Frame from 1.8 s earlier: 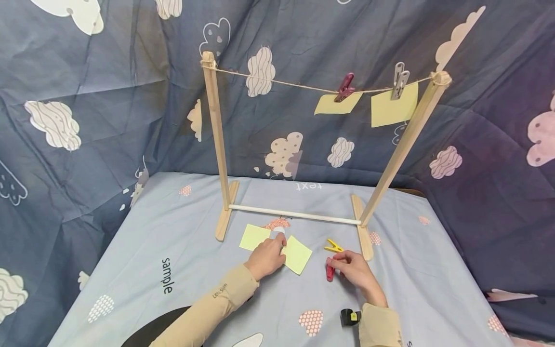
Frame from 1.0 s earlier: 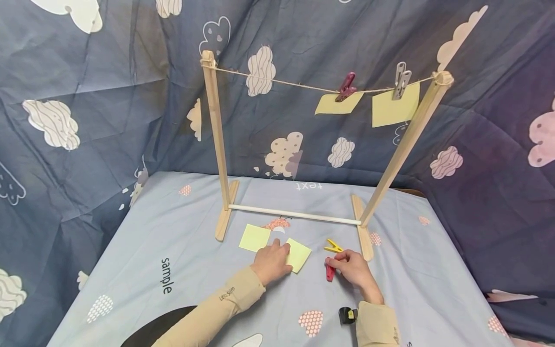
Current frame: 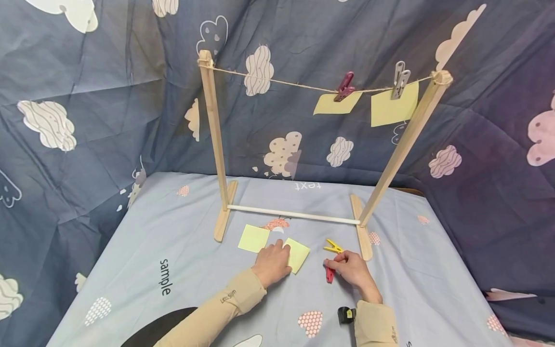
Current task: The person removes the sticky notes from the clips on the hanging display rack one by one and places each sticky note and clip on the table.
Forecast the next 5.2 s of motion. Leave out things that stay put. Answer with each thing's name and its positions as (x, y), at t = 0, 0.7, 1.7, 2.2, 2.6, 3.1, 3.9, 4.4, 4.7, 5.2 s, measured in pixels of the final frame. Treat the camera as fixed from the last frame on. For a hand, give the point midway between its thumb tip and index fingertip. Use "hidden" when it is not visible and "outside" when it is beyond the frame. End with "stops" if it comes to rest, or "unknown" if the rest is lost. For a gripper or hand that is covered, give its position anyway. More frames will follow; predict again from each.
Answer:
left hand: (296, 262) (296, 263) (296, 237) (296, 167) (300, 131) (314, 119) (330, 118) (332, 121) stops
right hand: (340, 263) (340, 263) (374, 211) (398, 135) (378, 92) (360, 78) stops

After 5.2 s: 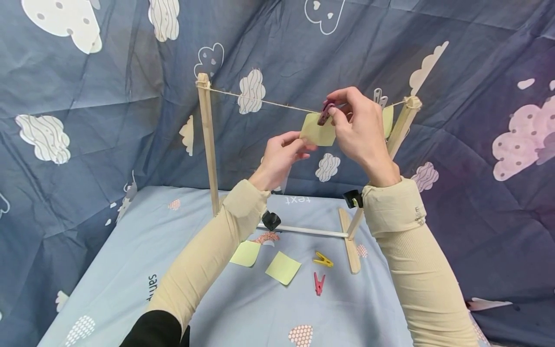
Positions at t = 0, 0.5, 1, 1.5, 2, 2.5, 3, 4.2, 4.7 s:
purple clothespin: (327, 112) (327, 110) (328, 105) (329, 100) (332, 101) (341, 103) (352, 110) (375, 145) (377, 159)
yellow sticky note: (318, 129) (319, 130) (318, 130) (317, 130) (314, 131) (307, 132) (291, 144) (265, 181) (255, 195)
left hand: (319, 138) (319, 139) (319, 139) (315, 140) (312, 140) (307, 142) (292, 154) (261, 184) (254, 194)
right hand: (340, 101) (340, 100) (344, 95) (346, 90) (350, 89) (358, 92) (369, 103) (395, 138) (395, 151)

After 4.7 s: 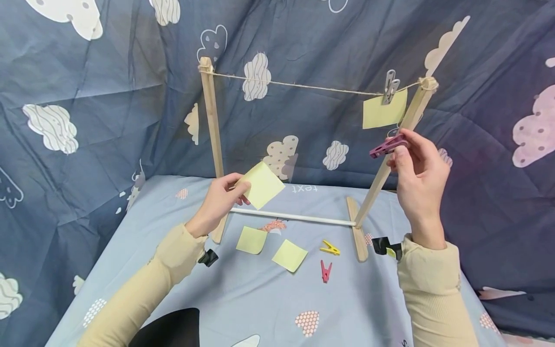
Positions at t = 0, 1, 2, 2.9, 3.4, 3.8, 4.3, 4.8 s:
purple clothespin: (388, 147) (380, 180) (363, 217) (347, 269) (343, 283) (342, 286) stops
yellow sticky note: (261, 185) (256, 227) (254, 264) (252, 278) stops
left hand: (260, 184) (260, 220) (257, 257) (258, 269) (258, 272) (256, 273) (255, 273) (253, 256)
right hand: (408, 138) (404, 172) (381, 211) (358, 262) (353, 278) (352, 280) (353, 278) (376, 240)

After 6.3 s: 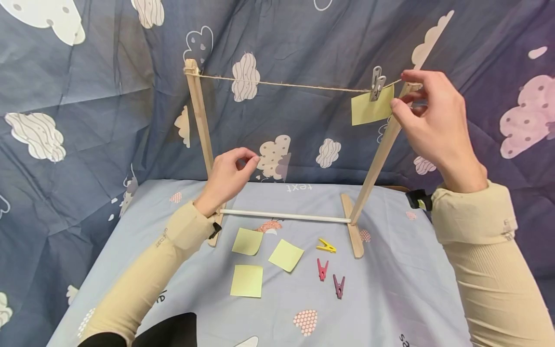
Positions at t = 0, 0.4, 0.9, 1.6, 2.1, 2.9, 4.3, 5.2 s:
grey clothespin: (376, 84) (377, 82) (375, 85) (355, 92) (344, 95) (341, 97) (342, 86) (343, 84)
yellow sticky note: (372, 106) (372, 106) (362, 109) (339, 114) (328, 118) (330, 120) (327, 124) (320, 126)
left hand: (267, 160) (282, 151) (289, 146) (314, 134) (322, 130) (325, 136) (319, 137) (315, 140)
right hand: (407, 87) (388, 71) (387, 70) (370, 79) (357, 84) (353, 90) (355, 79) (356, 76)

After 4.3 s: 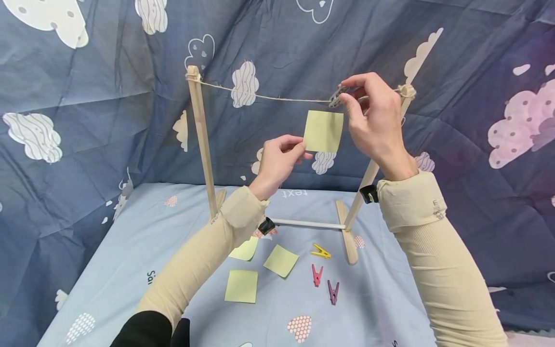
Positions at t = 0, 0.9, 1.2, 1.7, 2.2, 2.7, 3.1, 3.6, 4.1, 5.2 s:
grey clothespin: (339, 95) (339, 93) (340, 94) (345, 95) (357, 104) (370, 127) (376, 148) (375, 174) (372, 194) (349, 234)
yellow sticky note: (323, 131) (316, 133) (313, 135) (302, 140) (291, 148) (280, 164) (277, 181) (274, 205) (276, 221) (285, 269)
left hand: (316, 143) (312, 146) (310, 149) (300, 153) (286, 160) (273, 171) (272, 186) (271, 211) (273, 228) (281, 262)
right hand: (351, 88) (353, 86) (354, 87) (361, 89) (373, 97) (386, 121) (390, 146) (390, 171) (384, 190) (356, 233)

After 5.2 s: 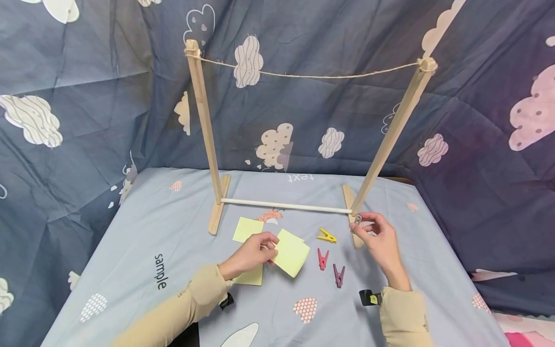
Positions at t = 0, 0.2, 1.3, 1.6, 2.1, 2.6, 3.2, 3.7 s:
grey clothespin: (357, 221) (357, 224) (351, 236) (350, 239) (346, 246) (343, 250) stops
yellow sticky note: (291, 255) (292, 263) (294, 283) (294, 288) stops
left hand: (287, 248) (288, 254) (294, 271) (295, 275) (295, 275) (296, 274) (298, 278) (298, 279)
right hand: (365, 220) (362, 224) (355, 236) (353, 238) (349, 246) (347, 249) stops

